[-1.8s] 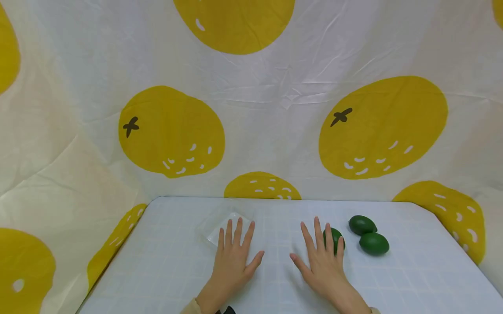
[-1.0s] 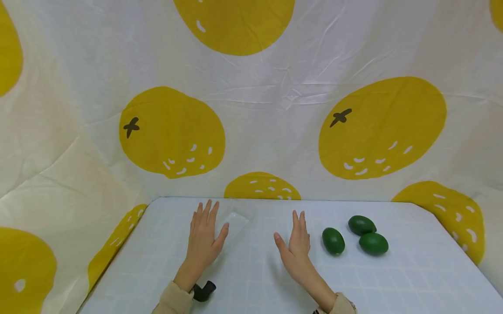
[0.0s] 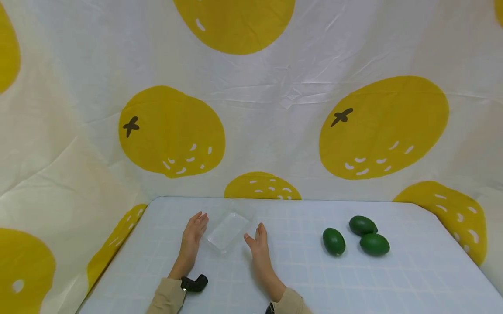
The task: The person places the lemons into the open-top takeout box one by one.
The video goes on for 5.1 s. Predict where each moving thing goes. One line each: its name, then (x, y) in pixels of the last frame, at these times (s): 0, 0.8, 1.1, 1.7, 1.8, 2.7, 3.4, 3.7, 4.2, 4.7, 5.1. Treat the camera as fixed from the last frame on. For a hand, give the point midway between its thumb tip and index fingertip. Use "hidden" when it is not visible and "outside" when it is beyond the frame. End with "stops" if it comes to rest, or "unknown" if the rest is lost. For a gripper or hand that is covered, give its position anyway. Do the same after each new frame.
clear plastic takeout box: (229, 229) (230, 228) (232, 228) (241, 234) (242, 234) (267, 242) (280, 243) stops
left hand: (195, 218) (204, 220) (209, 223) (220, 228) (221, 229) (244, 244) (258, 246) (256, 246) (254, 241) (270, 242) (277, 244)
right hand: (252, 230) (246, 235) (246, 236) (254, 241) (256, 241) (287, 246) (300, 246) (302, 246) (314, 245) (332, 238) (331, 230)

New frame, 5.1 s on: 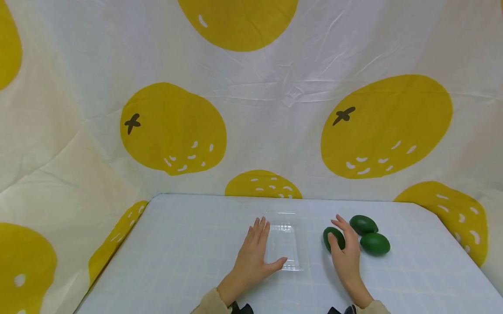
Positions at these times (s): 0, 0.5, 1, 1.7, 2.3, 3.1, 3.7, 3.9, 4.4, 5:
green lemon: (334, 240) (332, 239) (327, 239) (324, 241) (322, 239) (304, 228) (286, 229) (283, 231) (281, 236) (277, 236)
right hand: (332, 229) (326, 233) (325, 235) (319, 239) (317, 236) (297, 224) (280, 229) (278, 232) (277, 238) (274, 238)

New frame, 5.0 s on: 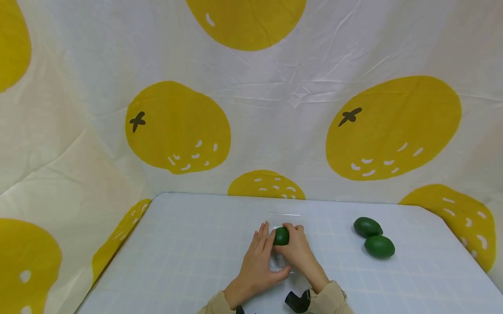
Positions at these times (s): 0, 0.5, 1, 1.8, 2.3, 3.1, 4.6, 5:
green lemon: (380, 247) (380, 247) (380, 247) (380, 247) (380, 247) (380, 247) (371, 243) (359, 246)
right hand: (278, 239) (283, 232) (281, 232) (281, 231) (306, 217) (387, 215) (370, 242) (359, 248)

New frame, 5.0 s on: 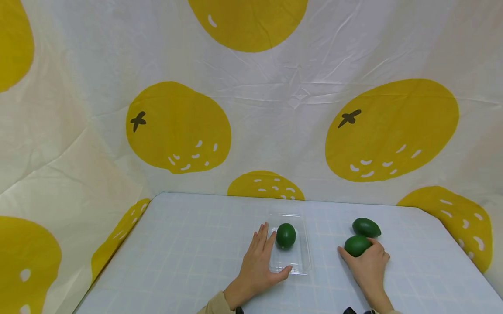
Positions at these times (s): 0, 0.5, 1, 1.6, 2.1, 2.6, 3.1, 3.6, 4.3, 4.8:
green lemon: (358, 246) (338, 240) (306, 238) (295, 247) stops
right hand: (358, 248) (336, 239) (301, 240) (293, 250) (292, 250) (290, 249) (291, 243) (314, 224) (367, 217) (367, 227)

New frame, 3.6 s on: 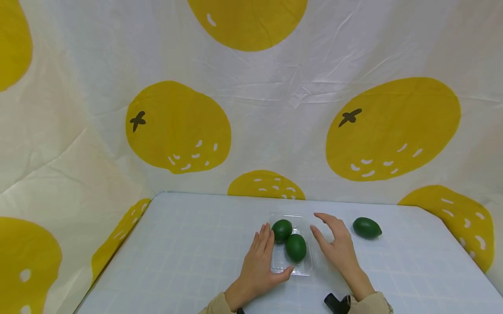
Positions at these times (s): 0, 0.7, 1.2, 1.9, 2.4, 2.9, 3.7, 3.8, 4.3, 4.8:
green lemon: (367, 228) (367, 228) (365, 228) (352, 232) (342, 232) (323, 233) (293, 246) (294, 245) (295, 241) (283, 246)
right hand: (315, 224) (368, 217) (367, 226) (352, 232) (339, 232) (320, 233) (287, 247) (287, 246) (287, 243) (276, 248)

